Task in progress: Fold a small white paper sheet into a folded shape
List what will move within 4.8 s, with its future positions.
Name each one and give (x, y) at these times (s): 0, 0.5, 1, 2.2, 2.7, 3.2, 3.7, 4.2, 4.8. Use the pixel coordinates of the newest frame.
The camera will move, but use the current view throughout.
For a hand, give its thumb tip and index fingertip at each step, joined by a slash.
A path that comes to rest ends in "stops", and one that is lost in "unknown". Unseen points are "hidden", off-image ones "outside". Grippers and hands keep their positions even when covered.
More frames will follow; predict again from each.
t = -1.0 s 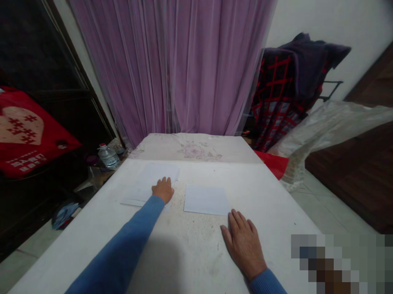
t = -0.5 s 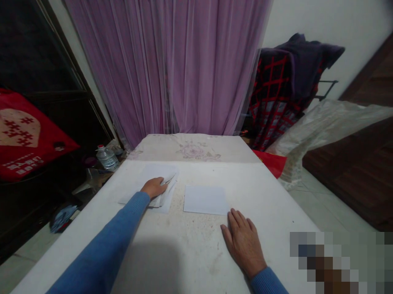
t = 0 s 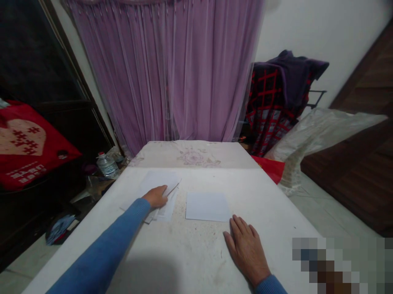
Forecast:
large creased white sheet: (152, 186) (150, 182) hidden (134, 195) (160, 190) (182, 186) (196, 175) (197, 176) (214, 161)
notebook with yellow cover and white pages: hidden hidden (125, 177) (136, 203) (141, 199) (146, 195) stops
left hand: (164, 199)/(167, 188) (154, 193)/(157, 191) (123, 160)/(122, 156) (175, 191)/(172, 186) unknown
right hand: (227, 232)/(229, 220) (227, 232)/(229, 220) (228, 232)/(229, 220) (174, 208)/(170, 205) (170, 192)/(168, 196) (194, 182)/(192, 184) (204, 176)/(202, 176) (206, 176)/(205, 176) (224, 163)/(225, 162)

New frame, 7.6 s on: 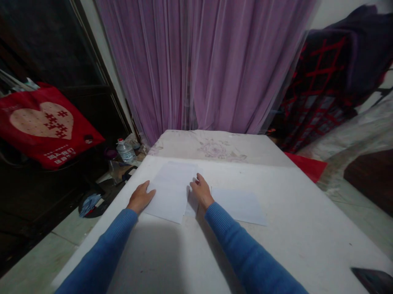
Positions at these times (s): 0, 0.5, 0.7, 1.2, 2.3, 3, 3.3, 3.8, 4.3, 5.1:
small folded white paper: (238, 206) (239, 200) (238, 202) (233, 203) (233, 201) (229, 201) (232, 202) (228, 201) (234, 204) (236, 203)
left hand: (152, 190)/(147, 182) (227, 227)/(232, 208) (224, 231)/(230, 212) (223, 240)/(214, 213) (225, 203)/(217, 187) (221, 199)/(215, 187) (221, 199)/(213, 186) (219, 198)/(212, 186) (223, 199)/(213, 186) (229, 201)/(216, 188)
right hand: (192, 184)/(194, 174) (230, 225)/(227, 205) (227, 232)/(227, 210) (258, 245)/(261, 223) (253, 230)/(252, 210) (235, 197)/(237, 187) (249, 200)/(250, 190) (227, 209)/(225, 195) (252, 212)/(252, 198) (251, 212)/(252, 198)

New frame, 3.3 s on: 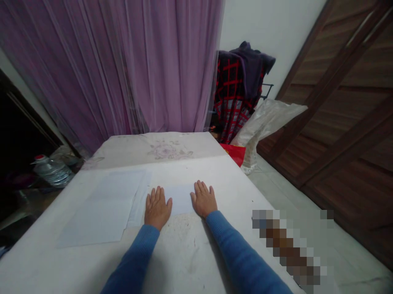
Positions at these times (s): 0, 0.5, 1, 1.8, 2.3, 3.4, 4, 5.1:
left hand: (169, 200)/(163, 189) (168, 199)/(162, 189) (170, 199)/(162, 189) (176, 200)/(166, 190) (175, 210)/(164, 193) (175, 211)/(167, 193) (181, 211)/(175, 195) (154, 214)/(151, 197)
right hand: (193, 193)/(195, 183) (174, 208)/(173, 195) (195, 203)/(196, 190) (195, 203)/(196, 191) (185, 209)/(183, 205) (203, 207)/(203, 209) stops

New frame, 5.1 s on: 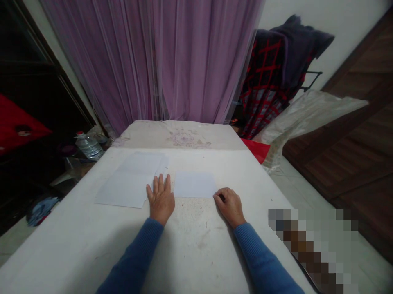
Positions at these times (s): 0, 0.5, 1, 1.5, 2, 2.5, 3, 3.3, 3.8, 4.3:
small folded white paper: (194, 185) (195, 183) (194, 184) (194, 184) (193, 184) (199, 181) (199, 193) (198, 193) (198, 187) (198, 191)
left hand: (170, 192)/(168, 177) (185, 193)/(182, 178) (179, 193)/(178, 179) (170, 193)/(172, 179) (176, 198)/(183, 191) (186, 201)/(191, 188) (181, 207)/(198, 197) (182, 207)/(197, 198) (185, 194)/(186, 195) (186, 197)/(185, 195)
right hand: (216, 194)/(216, 197) (193, 194)/(193, 197) (203, 195)/(204, 198) (216, 196)/(217, 199) (206, 175)/(205, 170) (215, 181)/(219, 185) (220, 211)/(220, 207) (214, 200)/(208, 196) (210, 190)/(212, 197) (210, 191)/(212, 198)

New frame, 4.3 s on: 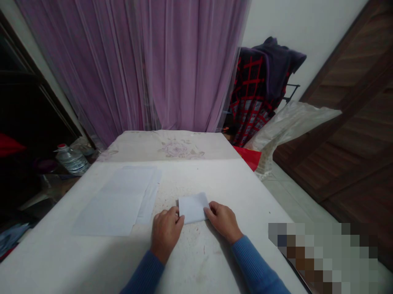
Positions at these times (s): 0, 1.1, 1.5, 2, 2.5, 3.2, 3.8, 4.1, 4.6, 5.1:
small folded white paper: (193, 207) (193, 208) (193, 209) (193, 208) (193, 210) (193, 211) (197, 201) (195, 199) stops
left hand: (181, 216)/(180, 214) (180, 211)/(177, 217) (180, 210)/(177, 215) (182, 202)/(178, 198) (184, 207)/(181, 200) (181, 202)/(181, 204) (185, 191)/(182, 192) (183, 187)/(181, 190) (182, 190)/(180, 193) (181, 190)/(179, 194)
right hand: (207, 207)/(210, 215) (208, 205)/(209, 210) (208, 205)/(209, 209) (208, 205)/(210, 209) (208, 205)/(209, 210) (207, 204)/(207, 207) (208, 189)/(207, 195) (207, 189)/(205, 194) (207, 193)/(207, 196) (207, 194)/(208, 198)

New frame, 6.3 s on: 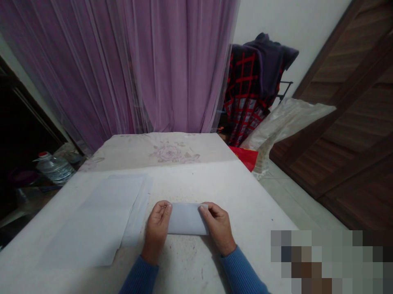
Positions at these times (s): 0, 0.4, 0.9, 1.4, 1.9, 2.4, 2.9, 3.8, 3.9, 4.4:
left hand: (174, 204)/(170, 207) (175, 205)/(171, 208) (175, 206)/(172, 208) (176, 206)/(173, 209) (171, 207)/(173, 211) (170, 210)/(170, 208) (175, 222)/(176, 211) (173, 231)/(176, 210) (174, 232)/(177, 210) (174, 238)/(176, 210)
right hand: (200, 207)/(199, 211) (202, 206)/(201, 212) (202, 205)/(202, 211) (203, 205)/(202, 212) (198, 204)/(197, 210) (198, 206)/(198, 209) (199, 207)/(198, 207) (188, 228)/(185, 230) (187, 229)/(185, 231) (184, 234)/(185, 230)

